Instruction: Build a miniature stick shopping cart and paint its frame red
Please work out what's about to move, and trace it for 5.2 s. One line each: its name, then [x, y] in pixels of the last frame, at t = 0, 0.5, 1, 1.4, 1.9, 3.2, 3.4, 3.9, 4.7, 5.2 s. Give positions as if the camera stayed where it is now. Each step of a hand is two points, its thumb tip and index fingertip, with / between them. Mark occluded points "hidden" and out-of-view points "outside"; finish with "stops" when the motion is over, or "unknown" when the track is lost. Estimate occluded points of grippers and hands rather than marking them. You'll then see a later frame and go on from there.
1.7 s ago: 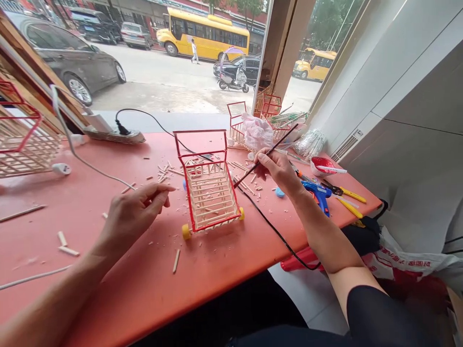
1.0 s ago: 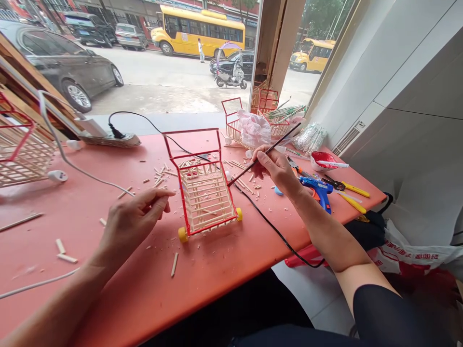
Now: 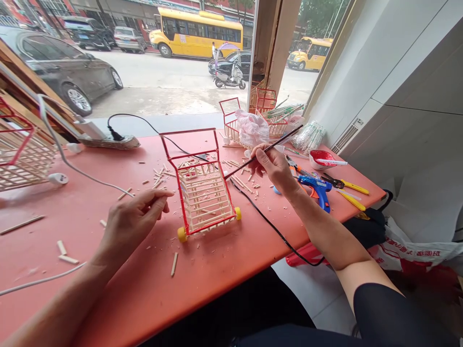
long thin dark paintbrush: [264, 151] [263, 150] [265, 151] [265, 151] [267, 151] [260, 160] [263, 158] [263, 160] [270, 152] [355, 106]
right hand: [255, 147]/[253, 157] [253, 148]/[250, 155] [253, 149]/[250, 154] [254, 149]/[250, 155] [255, 150]/[253, 160] [249, 159]/[251, 170] [251, 156]/[252, 167] [252, 158]/[254, 167] [247, 173]/[245, 180] [321, 127]/[315, 133]

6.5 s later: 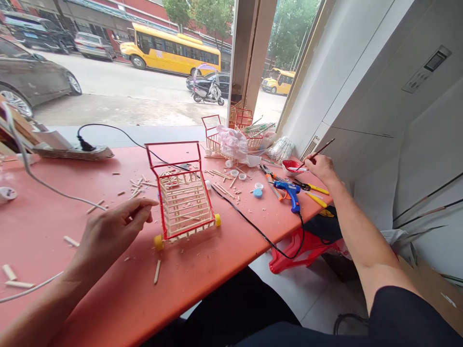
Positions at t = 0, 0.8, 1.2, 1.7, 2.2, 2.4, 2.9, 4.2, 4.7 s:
long thin dark paintbrush: [315, 154] [309, 139] [238, 157] [236, 158] [239, 159] [238, 163] [235, 165] [230, 168] [230, 166]
right hand: [307, 161]/[302, 162] [290, 145]/[290, 146] [229, 171]/[228, 173] [226, 169]/[226, 171] [228, 167]/[229, 171] [227, 172]/[228, 175] [223, 173]/[227, 177] [219, 172]/[226, 181] [218, 173]/[226, 181]

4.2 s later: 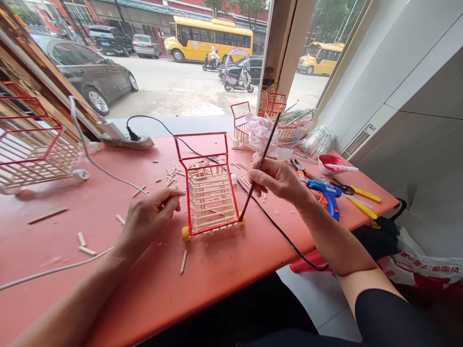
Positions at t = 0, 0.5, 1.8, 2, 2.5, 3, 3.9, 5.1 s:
long thin dark paintbrush: [260, 166] [262, 165] [274, 149] [275, 149] [280, 154] [282, 157] [281, 156] [235, 148]
right hand: [248, 171]/[254, 180] [247, 172]/[255, 181] [259, 150]/[260, 159] [261, 150]/[261, 160] [259, 160]/[259, 167] [260, 162]/[258, 168] [258, 157]/[255, 161] [203, 173]/[210, 182]

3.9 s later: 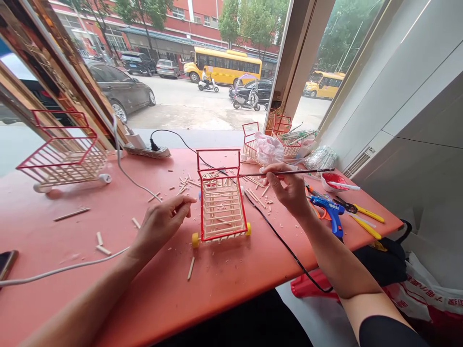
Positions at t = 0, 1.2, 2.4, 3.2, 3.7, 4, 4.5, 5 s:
long thin dark paintbrush: [287, 173] [252, 166] [251, 180] [247, 174] [251, 172] [251, 171] [254, 169] [252, 175]
right hand: [266, 173]/[263, 176] [224, 184]/[228, 193] [227, 197]/[226, 207] [224, 184]/[224, 190] [230, 178]/[226, 182] [230, 177]/[226, 180] [233, 173]/[228, 177] [229, 177]/[222, 179]

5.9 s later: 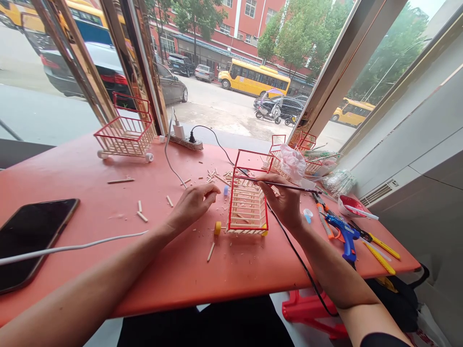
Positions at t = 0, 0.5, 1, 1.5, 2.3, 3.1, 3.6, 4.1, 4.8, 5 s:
long thin dark paintbrush: [282, 185] [287, 186] [286, 193] [285, 192] [287, 193] [305, 174] [301, 171] [299, 172] [301, 169] [308, 167]
left hand: [214, 193]/[218, 197] [214, 194]/[219, 196] [214, 193]/[219, 196] [214, 193]/[219, 195] [214, 193]/[218, 196] [215, 195]/[219, 197] [215, 195]/[219, 197] [214, 195]/[218, 197] [198, 179]/[202, 177] [206, 186]/[210, 186]
right hand: [260, 182]/[254, 181] [265, 181]/[258, 180] [263, 182]/[256, 181] [263, 183]/[257, 181] [264, 183]/[257, 181] [281, 175]/[275, 179] [280, 175]/[275, 177] [279, 176]/[275, 177] [280, 175]/[277, 178] [287, 175]/[285, 182]

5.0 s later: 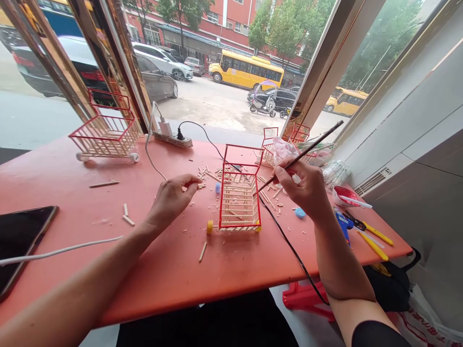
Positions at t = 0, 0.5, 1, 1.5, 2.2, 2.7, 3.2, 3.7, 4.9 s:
long thin dark paintbrush: [298, 158] [286, 169] [287, 164] [296, 161] [300, 159] [303, 159] [315, 173] [311, 175] [306, 192]
left hand: [196, 184]/[200, 184] [203, 193]/[208, 195] [204, 193]/[208, 195] [203, 192]/[207, 193] [205, 193]/[208, 194] [219, 200]/[218, 204] stops
right hand: [277, 168]/[275, 175] [274, 169]/[276, 179] [279, 160]/[278, 172] [285, 157]/[283, 168] [290, 154]/[291, 167] [299, 151]/[295, 163] [294, 168]/[287, 171] [290, 171]/[284, 173] [282, 176]/[277, 179]

